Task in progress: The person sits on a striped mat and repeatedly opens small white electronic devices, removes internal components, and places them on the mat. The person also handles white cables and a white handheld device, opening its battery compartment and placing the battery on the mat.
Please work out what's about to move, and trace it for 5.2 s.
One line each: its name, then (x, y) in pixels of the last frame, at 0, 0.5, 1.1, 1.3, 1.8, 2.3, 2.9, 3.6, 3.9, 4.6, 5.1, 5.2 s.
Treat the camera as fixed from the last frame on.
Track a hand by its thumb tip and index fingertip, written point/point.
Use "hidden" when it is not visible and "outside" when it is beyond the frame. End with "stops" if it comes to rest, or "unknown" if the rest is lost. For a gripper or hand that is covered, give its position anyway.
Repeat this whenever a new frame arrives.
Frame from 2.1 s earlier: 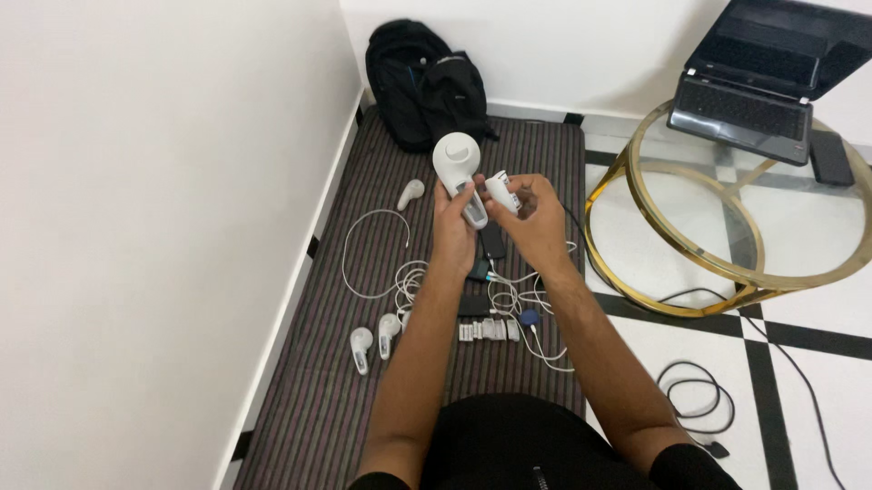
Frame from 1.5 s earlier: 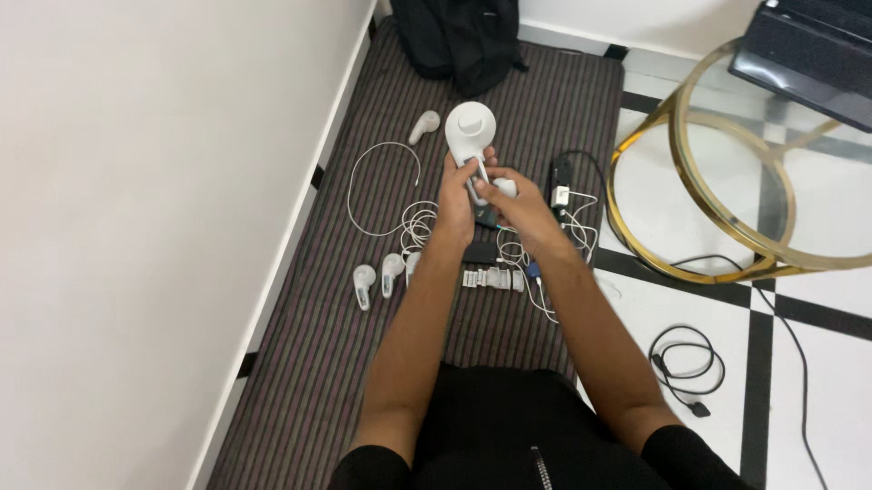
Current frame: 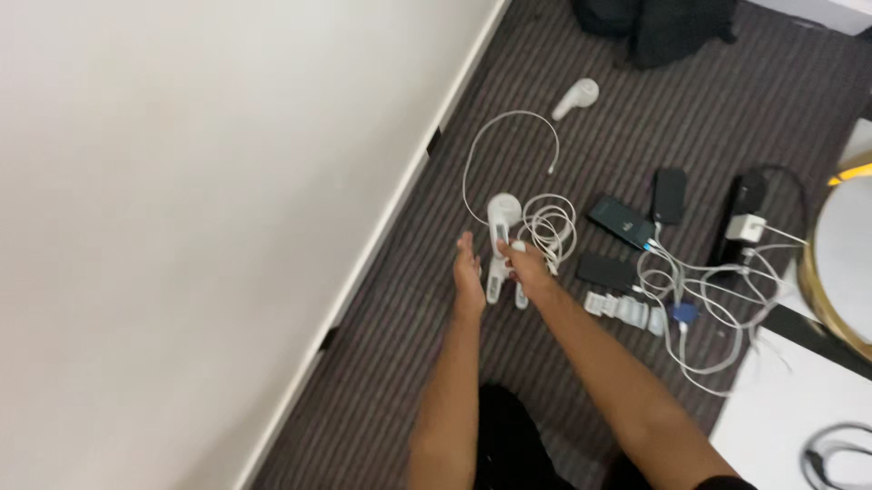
white VR controller: (503, 218) (485, 223) (463, 233) (461, 229) (430, 241) stops
white battery holder: (519, 248) (498, 248) (480, 251) (480, 247) (506, 249) (548, 254) (612, 267) (754, 325) (779, 338) (812, 341) (841, 336) (840, 334)
white AA battery: hidden hidden hidden hidden hidden hidden (620, 268) (761, 336) (785, 350) hidden hidden hidden
left hand: (459, 243)/(467, 230) (448, 249)/(458, 240) (443, 246)/(453, 238) (444, 247)/(451, 241) (451, 243)/(457, 234) (484, 244)/(497, 230) (592, 262)/(598, 247) (745, 322)/(732, 285) (789, 349)/(780, 298) (820, 361)/(811, 302) (850, 364)/(838, 300) (852, 359)/(836, 299)
right hand: (498, 243)/(501, 244) (481, 244)/(483, 242) (467, 250)/(475, 249) (467, 245)/(479, 241) (489, 241)/(496, 238) (559, 237)/(543, 229) (627, 267)/(619, 247) (796, 347)/(778, 306) (817, 349)/(797, 312) outside/(836, 322) outside/(866, 310) (869, 353)/(860, 315)

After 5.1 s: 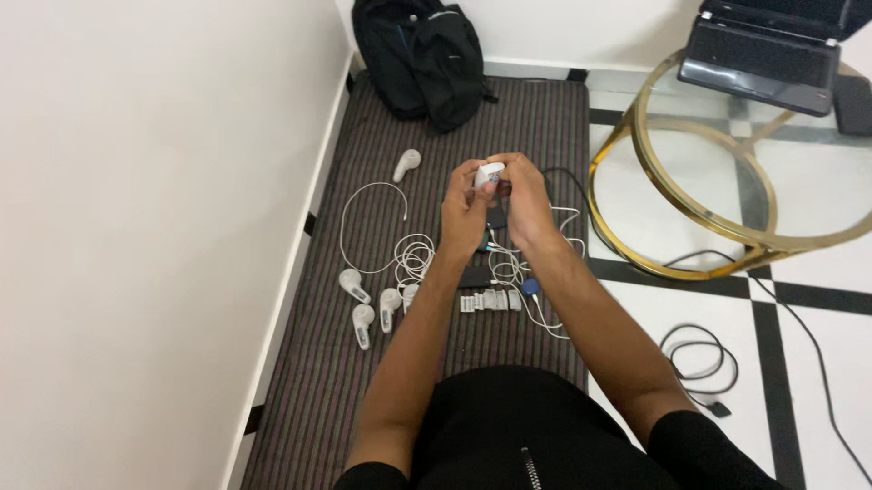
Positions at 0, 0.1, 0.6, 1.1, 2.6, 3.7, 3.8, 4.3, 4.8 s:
left hand: (490, 182)/(482, 162) (492, 181)/(484, 163) (492, 179)/(483, 160) (496, 185)/(485, 166) (488, 179)/(490, 164) (494, 177)/(491, 161) (497, 178)/(495, 160) stops

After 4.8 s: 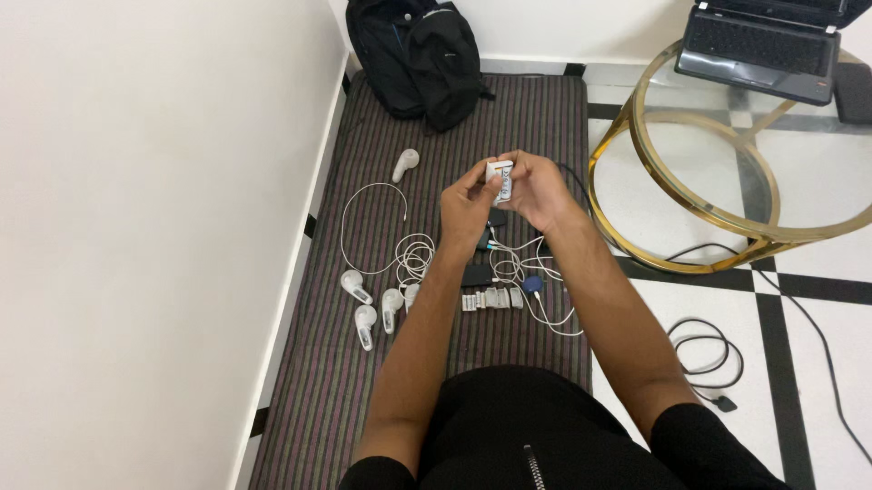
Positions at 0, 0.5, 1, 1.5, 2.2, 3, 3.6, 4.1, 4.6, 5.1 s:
white battery holder: (500, 180) (500, 179) (502, 178) (499, 181) (499, 177) (499, 173) (501, 178) (498, 189) (488, 191) (475, 181)
left hand: (500, 179)/(497, 160) (502, 179)/(494, 159) (505, 176)/(496, 159) (504, 179)/(493, 160) (503, 173)/(489, 154) (503, 174)/(489, 154) (506, 182)/(493, 162) (504, 189)/(492, 169) (488, 184)/(479, 173) (475, 177)/(471, 165)
right hand: (516, 172)/(503, 162) (514, 164)/(502, 160) (516, 170)/(503, 159) (514, 166)/(506, 162) (518, 164)/(502, 150) (513, 159)/(491, 147) (516, 170)/(495, 159) (510, 174)/(509, 165) (500, 183)/(492, 169) (483, 183)/(484, 163)

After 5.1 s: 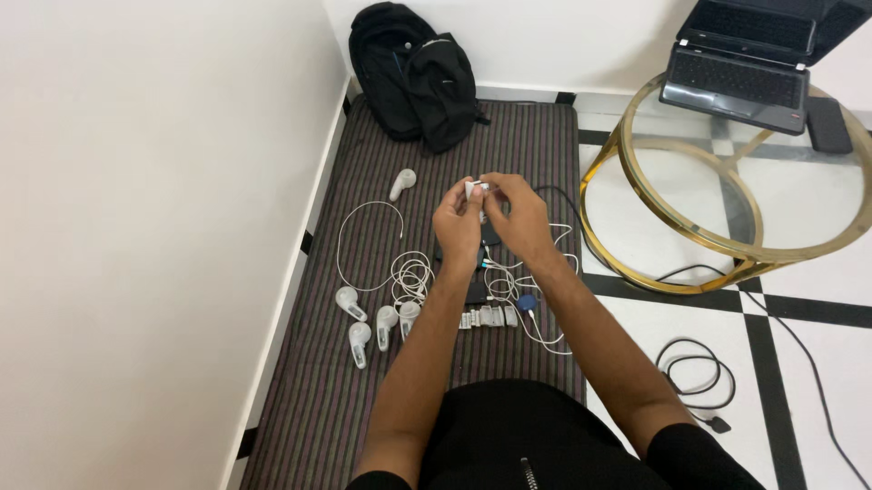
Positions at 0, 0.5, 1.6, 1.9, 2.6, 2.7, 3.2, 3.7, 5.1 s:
white battery holder: (477, 193) (480, 191) (495, 205) (495, 206) (485, 186) (486, 186) (475, 189) (464, 195) (485, 188)
left hand: (476, 189)/(471, 179) (484, 191)/(476, 178) (502, 205)/(494, 187) (500, 206)/(492, 191) (484, 186)/(478, 173) (489, 189)/(482, 175) (463, 179)/(471, 169) (458, 189)/(464, 163) (473, 195)/(480, 176)
right hand: (485, 194)/(486, 176) (489, 199)/(494, 181) (507, 209)/(513, 196) (508, 209)/(514, 200) (494, 196)/(495, 176) (495, 196)/(495, 171) (491, 196)/(490, 174) (478, 215)/(473, 196) (500, 192)/(500, 169)

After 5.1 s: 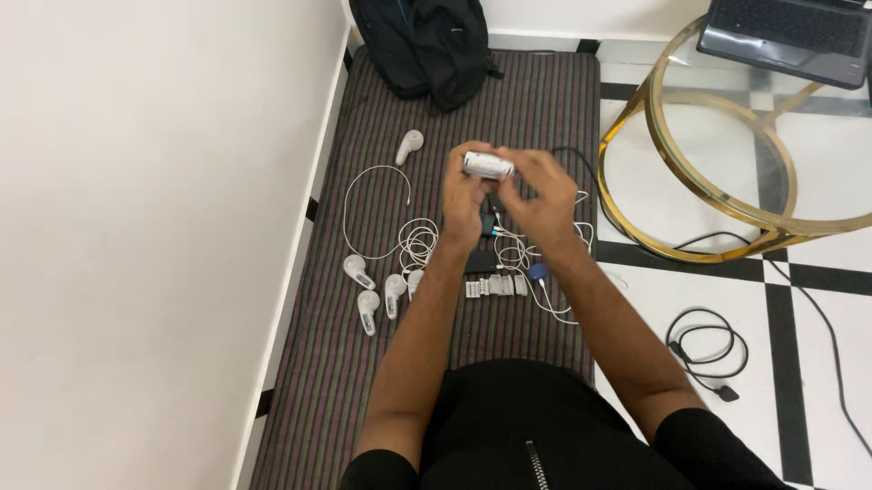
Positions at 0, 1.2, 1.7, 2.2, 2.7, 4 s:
white battery holder: (488, 166) (486, 173) (496, 174) (498, 178) (499, 182) (500, 189)
white AA battery: (486, 169) (490, 173) (502, 181) (502, 184) (503, 186) hidden
left hand: (476, 173)/(483, 152) (474, 165)/(474, 149) (493, 171)/(487, 145) (505, 180)/(502, 163) (496, 177)/(496, 159) (503, 187)/(498, 178)
right hand: (503, 172)/(503, 147) (496, 169)/(492, 155) (510, 164)/(497, 163) (514, 167)/(503, 170) (518, 176)/(501, 172) (518, 190)/(507, 174)

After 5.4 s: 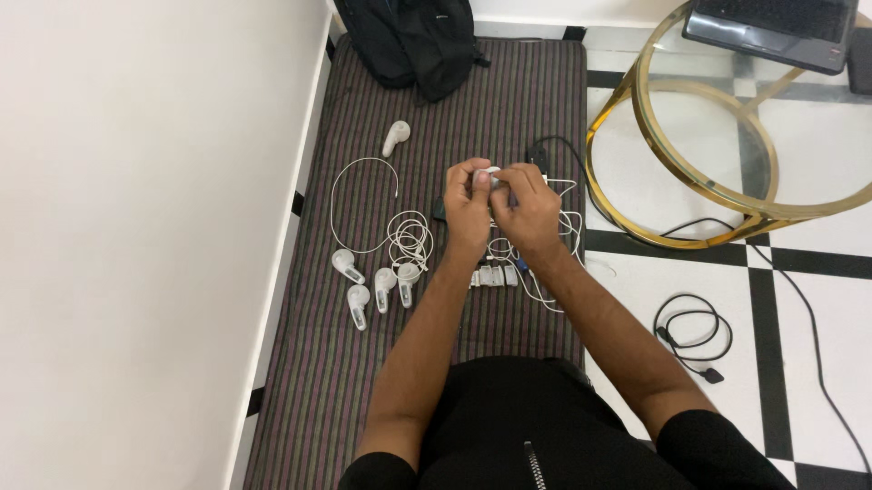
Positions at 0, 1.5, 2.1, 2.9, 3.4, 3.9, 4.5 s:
white battery holder: (490, 177) (491, 170) (473, 176) (474, 188) (468, 186) (464, 184) (467, 192)
white AA battery: hidden hidden (516, 183) (510, 186) stops
left hand: (484, 173)/(487, 165) (486, 168)/(493, 155) (452, 159)/(465, 146) (468, 175)/(479, 162) (461, 185)/(472, 181) (460, 186)/(469, 174) (463, 180)/(464, 151)
right hand: (499, 180)/(500, 172) (496, 172)/(502, 166) (523, 168)/(501, 166) (486, 183)/(485, 177) (477, 193)/(479, 187) (474, 191)/(481, 181) (478, 179)/(485, 170)

